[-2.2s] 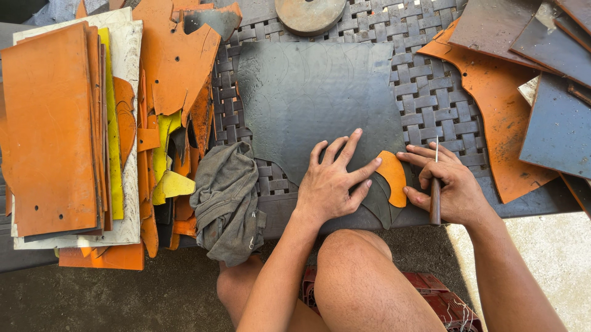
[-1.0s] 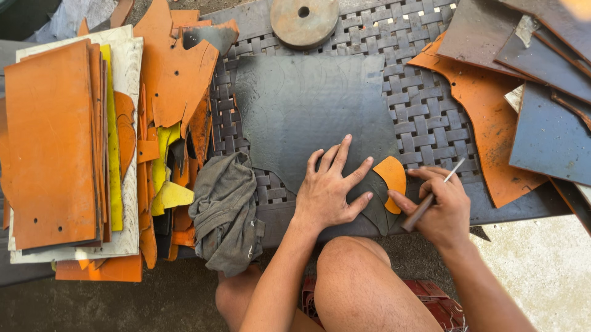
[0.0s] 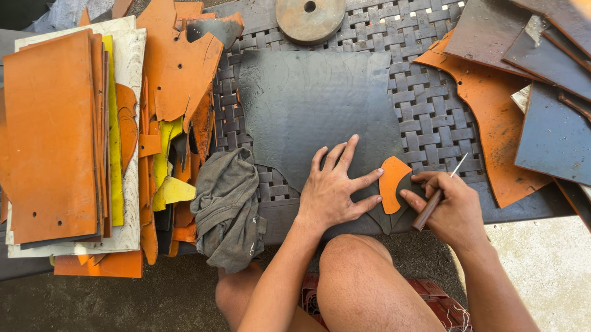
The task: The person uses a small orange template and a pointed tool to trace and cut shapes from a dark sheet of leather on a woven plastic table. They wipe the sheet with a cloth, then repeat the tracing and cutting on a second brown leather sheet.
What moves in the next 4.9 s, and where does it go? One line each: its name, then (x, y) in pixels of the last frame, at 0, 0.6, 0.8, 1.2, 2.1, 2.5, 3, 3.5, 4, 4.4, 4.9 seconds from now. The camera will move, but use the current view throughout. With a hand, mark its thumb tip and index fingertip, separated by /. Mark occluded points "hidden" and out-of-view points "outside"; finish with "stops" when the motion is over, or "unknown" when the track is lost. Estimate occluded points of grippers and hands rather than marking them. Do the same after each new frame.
small curved orange template: (391, 183) (395, 182) (395, 183) (408, 166) (399, 157) (378, 154) (377, 158) (373, 170) (377, 150) (381, 155) (401, 139)
wooden-handled awl: (436, 196) (442, 205) (431, 202) (432, 190) (436, 177) (418, 166) (418, 163) (451, 161) (417, 160) (440, 163) (427, 147)
dark gray leather sheet: (319, 124) (319, 124) (319, 124) (319, 124) (319, 124) (319, 124) (319, 124) (319, 124) (319, 124) (317, 125) (324, 147)
left hand: (380, 202)/(380, 175) (374, 189)/(370, 153) (348, 174)/(345, 144) (343, 174)/(341, 144) (349, 173)/(347, 152) (378, 183)/(360, 145) (371, 189)/(362, 150) (354, 151)/(364, 146) (356, 157)/(369, 145) (338, 153)/(331, 119) (371, 165)/(365, 131)
right hand: (403, 194)/(430, 194) (404, 215)/(433, 206) (390, 209)/(422, 198) (404, 190)/(426, 187) (410, 169)/(418, 171) (389, 163)/(410, 165) (389, 158)/(410, 159) (431, 137)/(431, 144) (390, 160)/(403, 144) (402, 150)/(424, 145) (412, 143)/(413, 128)

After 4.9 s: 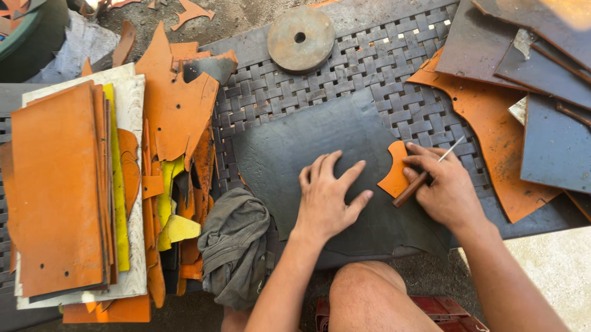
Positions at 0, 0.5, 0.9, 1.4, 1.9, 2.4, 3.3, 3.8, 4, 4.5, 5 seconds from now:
small curved orange template: (397, 170) (402, 171) (405, 175) (404, 180) (409, 182) (414, 182) (412, 193) (386, 222) (386, 216) stops
wooden-handled awl: (423, 177) (423, 193) (430, 189) (434, 189) (441, 190) (445, 186) (435, 190) (439, 223) (426, 230) stops
dark gray leather sheet: (323, 180) (327, 176) (327, 176) (327, 176) (327, 176) (327, 176) (317, 167) (315, 160) stops
left hand: (369, 197)/(361, 163) (384, 193)/(394, 165) (374, 189)/(391, 174) (372, 187)/(387, 176) (391, 207)/(395, 192) (396, 209)/(398, 200) (369, 215)/(378, 160) (379, 247)/(374, 204) (386, 244)/(374, 201) (377, 237)/(360, 205) (377, 237)/(370, 210)
right hand: (408, 173)/(407, 158) (410, 183)/(412, 170) (403, 186)/(417, 172) (407, 185)/(424, 176) (415, 180)/(432, 184) (420, 176)/(431, 174) (408, 200)/(428, 195) (407, 218)/(426, 221) (398, 237)/(424, 228) stops

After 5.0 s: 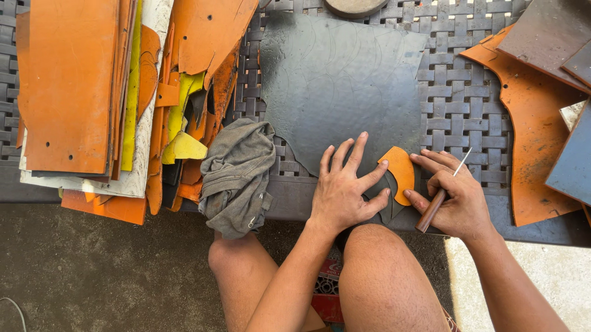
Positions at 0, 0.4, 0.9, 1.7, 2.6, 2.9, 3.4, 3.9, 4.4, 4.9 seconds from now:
left hand: (387, 193)/(386, 165) (384, 191)/(386, 169) (385, 190)/(388, 168) (386, 190)/(389, 169) (384, 189)/(387, 167) (384, 188)/(387, 166) (385, 189)/(386, 167) (385, 190)/(386, 166) (385, 190)/(387, 168) (402, 192)/(385, 162)

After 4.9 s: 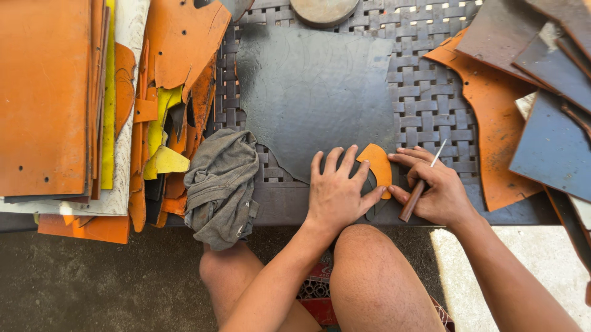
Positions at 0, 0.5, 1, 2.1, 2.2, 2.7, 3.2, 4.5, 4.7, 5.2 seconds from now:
small curved orange template: (380, 168) (382, 164) (386, 163) (384, 148) (384, 148) (383, 150) (362, 140) (370, 155) (365, 163) (369, 167)
wooden-handled awl: (420, 186) (436, 164) (425, 108) (423, 94) (421, 96) (428, 184) (407, 231) (417, 110) (363, 123) (360, 131)
left hand: (383, 189)/(365, 162) (375, 186)/(373, 172) (373, 187)/(375, 161) (369, 171)/(373, 144) (367, 173)/(372, 145) (368, 171)/(369, 146) (386, 165)/(391, 157) (403, 180)/(391, 179) (403, 178)/(392, 176) (401, 179)/(390, 174)
right hand: (391, 191)/(416, 186) (414, 162)/(410, 154) (398, 106)/(390, 127) (393, 93)/(387, 117) (391, 95)/(385, 117) (402, 157)/(404, 171) (389, 203)/(387, 196) (375, 114)/(389, 123) (333, 146)/(361, 153) (339, 151)/(360, 154)

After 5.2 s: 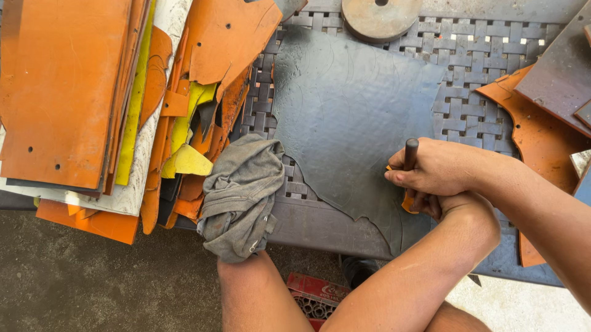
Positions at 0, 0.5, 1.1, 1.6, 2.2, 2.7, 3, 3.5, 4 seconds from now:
small curved orange template: (408, 196) (408, 189) (411, 186) (407, 192) (293, 165) (294, 191) (292, 199) stops
wooden-handled awl: (410, 160) (421, 142) (423, 113) (499, 228) (493, 223) (463, 237) (472, 228) (496, 262) (500, 250)
dark gray leather sheet: (353, 127) (353, 127) (353, 127) (353, 127) (353, 127) (353, 127) (382, 121) (369, 138) (383, 152)
left hand: (441, 213)/(428, 205) (433, 211)/(421, 200) (426, 207)/(414, 196) (363, 213)/(368, 187) (307, 189)/(305, 160) (366, 208)/(329, 193) (372, 205)/(346, 191) (340, 215)/(325, 189) (335, 266)/(314, 216)
right hand: (384, 178)/(406, 184) (396, 151)/(410, 162) (424, 127)/(426, 120) (474, 204)/(476, 200) (466, 202)/(475, 208) (430, 221)/(454, 220) (441, 207)/(470, 213) (462, 238)/(482, 257) (479, 225)/(495, 242)

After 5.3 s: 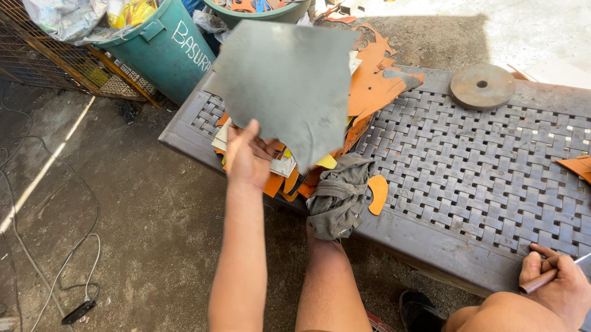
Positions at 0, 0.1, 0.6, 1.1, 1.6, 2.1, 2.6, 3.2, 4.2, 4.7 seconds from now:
small curved orange template: (379, 194) (379, 194) (379, 194) (379, 194) (379, 178) (389, 185) (390, 183) stops
wooden-handled awl: (550, 276) (550, 275) (550, 277) (551, 271) (541, 257) outside outside outside outside outside
dark gray leather sheet: (286, 85) (271, 69) (280, 92) stops
mottled brown leather sheet: outside outside outside outside outside outside outside outside outside (501, 143)
left hand: (254, 122)/(243, 106) (239, 107)/(233, 95) (302, 154)/(261, 113) (300, 164)/(296, 122) (400, 202)/(383, 176) (395, 197)/(389, 179) (396, 197)/(393, 184) (394, 197)/(392, 188) (390, 197)/(389, 183) (386, 201)/(389, 182)
right hand: (534, 257)/(542, 280) (533, 257)/(540, 280) (534, 257)/(540, 278) (537, 252)/(539, 260) (528, 234)/(536, 238) outside outside outside outside (565, 202)/(588, 210)

